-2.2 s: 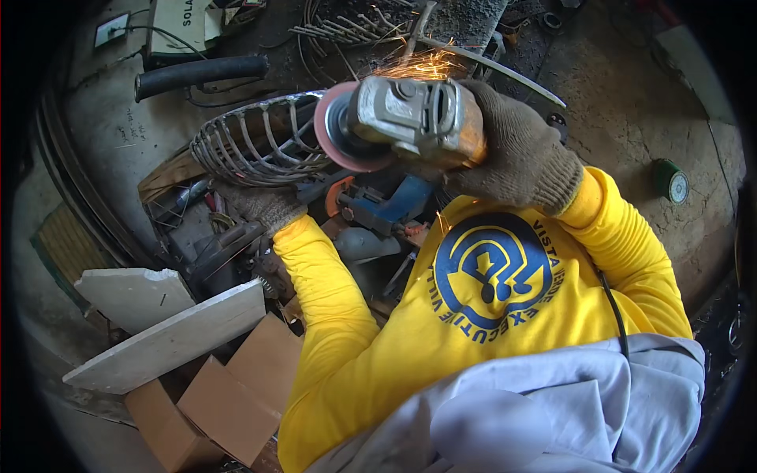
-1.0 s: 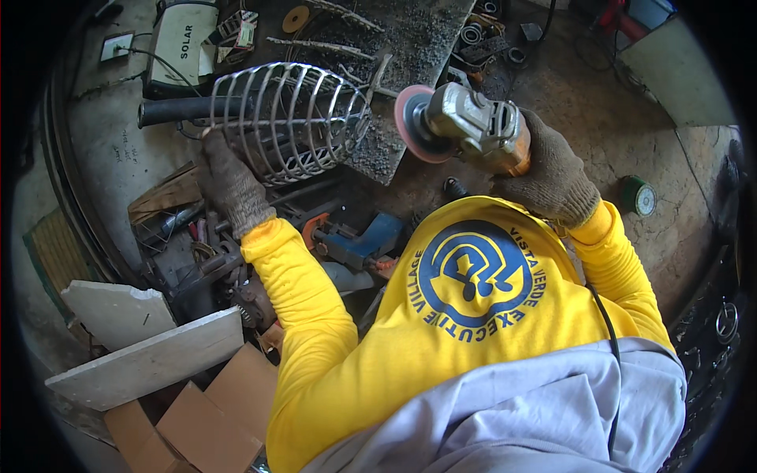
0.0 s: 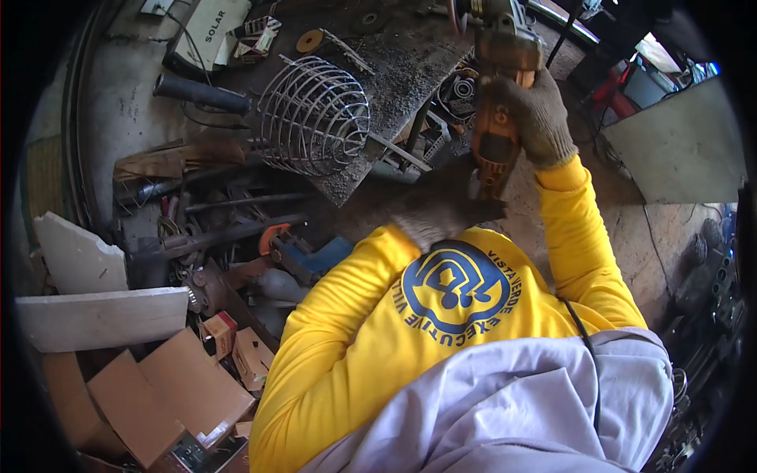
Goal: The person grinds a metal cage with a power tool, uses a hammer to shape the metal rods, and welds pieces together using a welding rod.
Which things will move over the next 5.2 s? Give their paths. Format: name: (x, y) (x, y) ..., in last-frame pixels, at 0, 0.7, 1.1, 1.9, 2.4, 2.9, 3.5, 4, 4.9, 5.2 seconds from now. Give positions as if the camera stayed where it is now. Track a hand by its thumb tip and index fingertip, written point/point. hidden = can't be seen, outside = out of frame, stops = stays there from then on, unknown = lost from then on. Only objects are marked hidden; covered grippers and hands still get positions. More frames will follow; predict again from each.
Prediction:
metal wire cage: (312, 116) (312, 116) (312, 116) (311, 116) (294, 119) (259, 194) (291, 222) (280, 220) (292, 233) (290, 234)
orange angle grinder: (502, 89) (420, 60) (398, 54) (407, 52) (387, 37) (394, 60) stops
metal chipping hammer: (388, 145) (388, 145) (388, 145) (388, 145) (388, 145) (388, 145) (354, 142) (357, 139) stops
left hand: (501, 206)/(493, 189) (470, 145)/(465, 127) (452, 82)/(429, 88) (287, 80)/(257, 85) (255, 115)/(246, 125) (201, 240)/(211, 227) (241, 256)/(231, 257) (224, 256)/(228, 254) (239, 271)/(229, 262) (236, 278)/(235, 266)
right hand: (486, 87)/(492, 62) (403, 10)/(389, 13) (395, 70)/(391, 44) (391, 57)/(404, 33) (393, 55)/(404, 19) (371, 121)/(371, 79) (376, 160)/(384, 142) (377, 161)/(389, 153) stops

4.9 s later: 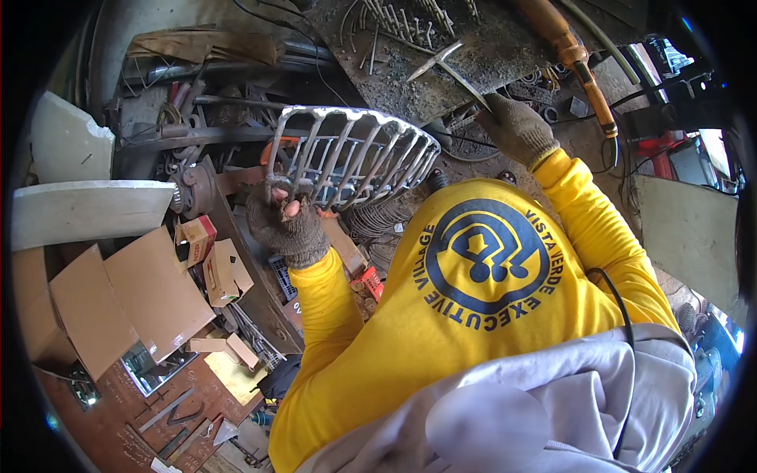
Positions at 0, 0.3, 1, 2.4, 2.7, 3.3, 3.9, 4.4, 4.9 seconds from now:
metal wire cage: (350, 155) (346, 156) (349, 170) (407, 167) (419, 168) (428, 165) (439, 164) stops
metal chipping hammer: (460, 79) (459, 79) (470, 87) (497, 93) (471, 111) (462, 97) (455, 101) (452, 95) (451, 94)
left hand: (286, 190)/(263, 172) (281, 199)/(270, 179) (285, 196)/(274, 187) (351, 163)/(347, 162) (355, 161)/(354, 159) (375, 159)/(367, 159) (379, 163)/(373, 152) (383, 160)/(374, 149) (390, 160)/(372, 149)
right hand: (481, 115)/(489, 109) (480, 114)/(486, 107) (490, 123)/(496, 118) (509, 124)/(507, 118) (497, 143)/(488, 138) (491, 127)/(485, 114) (488, 130)/(483, 110) (485, 128)/(472, 101) (484, 127)/(473, 100)

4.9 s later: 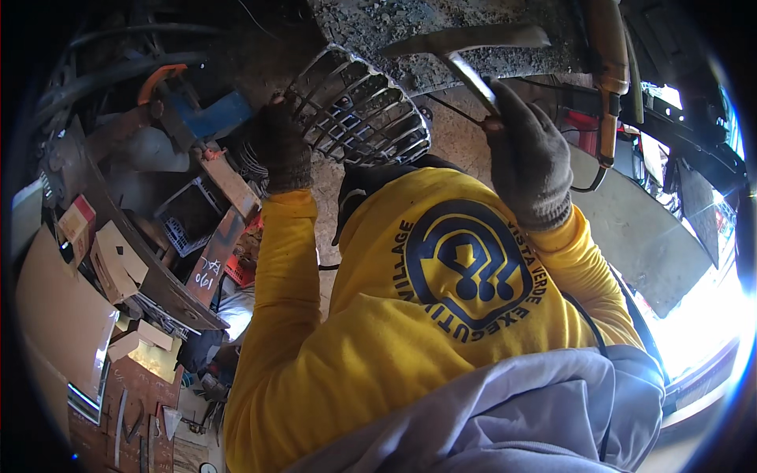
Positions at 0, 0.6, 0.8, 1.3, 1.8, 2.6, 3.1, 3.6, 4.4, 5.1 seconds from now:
metal chipping hammer: (467, 73) (469, 70) (454, 77) (443, 82) (456, 76) (471, 63) (470, 60) (468, 62) (463, 67) (442, 89)
left hand: (304, 109)/(283, 94) (293, 111)/(287, 93) (298, 111)/(286, 92) (301, 109)/(279, 94) (290, 104)/(286, 100) (296, 105)/(284, 94) (286, 106)/(276, 96) (294, 106)/(284, 93) stops

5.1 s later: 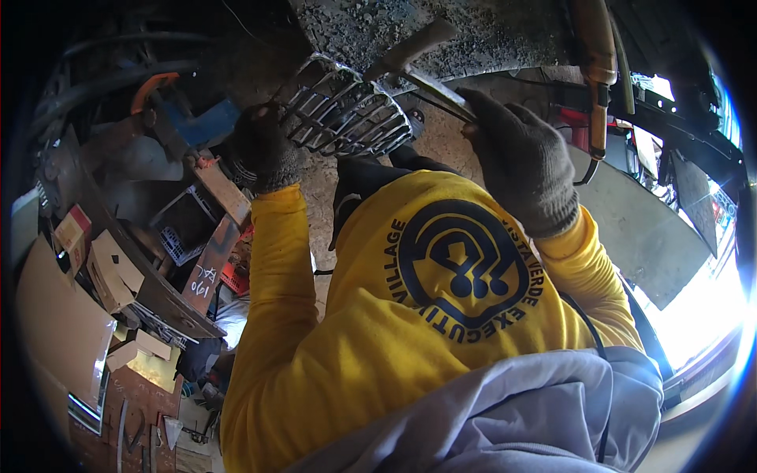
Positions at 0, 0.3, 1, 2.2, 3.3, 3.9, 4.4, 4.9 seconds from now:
metal wire cage: (344, 109) (343, 110) (341, 115) (351, 118) (358, 119) (335, 144) (340, 157) (326, 157)
metal chipping hammer: (428, 85) (433, 88) (479, 87) (449, 102) (432, 110) (485, 53) (470, 49) (469, 50)
left hand: (285, 110)/(267, 109) (273, 110)/(266, 110) (269, 123)/(269, 118) (311, 105)/(286, 106) (309, 99)/(290, 110) (281, 173)/(228, 150) (261, 236)/(210, 171) (251, 223)/(200, 188)
right hand: (479, 129)/(472, 86) (481, 134)/(476, 92) (476, 139)/(467, 123) (454, 142)/(449, 110) (445, 141)/(451, 112) (479, 89)/(467, 86) (464, 86)/(453, 80) (465, 89)/(454, 82)

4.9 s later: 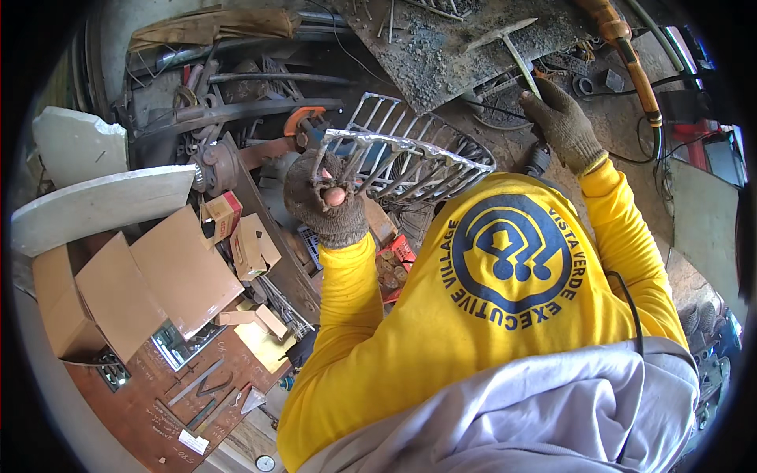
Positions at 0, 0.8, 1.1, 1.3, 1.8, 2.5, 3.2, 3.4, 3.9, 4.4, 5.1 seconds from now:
metal wire cage: (405, 151) (403, 151) (402, 149) (400, 149) (398, 150) (385, 138) (380, 138) (380, 138) (383, 136) (383, 134) (382, 129)
metal chipping hammer: (517, 59) (520, 57) (522, 58) (523, 59) (523, 60) (523, 59) (521, 60) (522, 60) (520, 58) (490, 55) (494, 49)
left hand: (342, 181)/(323, 169) (324, 173)/(316, 162) (303, 184)/(321, 167) (324, 176)/(320, 164) (335, 164)/(326, 155) (323, 139)/(295, 130) (283, 135)/(307, 113) (286, 135)/(313, 109) (293, 135)/(321, 105) (291, 133)/(322, 105) (289, 133)/(315, 107)
right hand: (521, 93)/(521, 92) (522, 94)/(524, 91) (523, 97)/(527, 92) (527, 94)/(532, 82) (529, 92)/(532, 80) (530, 93)/(534, 81) (528, 94)/(531, 82) (528, 96)/(533, 82) (530, 95)/(533, 80) (515, 84)/(516, 72) (520, 49)/(523, 24)

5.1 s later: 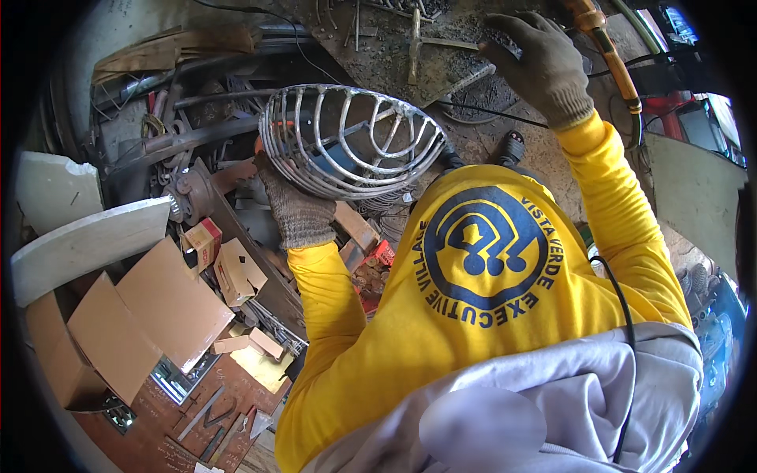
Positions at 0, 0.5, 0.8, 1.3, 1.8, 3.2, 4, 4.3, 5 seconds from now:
metal wire cage: (351, 141) (364, 123) (383, 101) (415, 100) (452, 92) (649, 174) (552, 178) (456, 214) (476, 264)
left hand: (258, 155)/(282, 126) (309, 139)/(300, 110) (268, 140)/(294, 112) (265, 149)/(337, 88) (383, 119)/(388, 94) (631, 263)/(642, 252) (530, 200)/(520, 191) (485, 211)/(479, 204) (477, 267)/(480, 267)
right hand: (486, 45)/(488, 19) (490, 169)/(459, 87) (528, 105)/(456, 78) (514, 89)/(500, 60) (546, 117)/(525, 98) (671, 202)/(653, 173) (629, 169)/(600, 172) (609, 197)/(601, 196) (542, 157)/(544, 158)

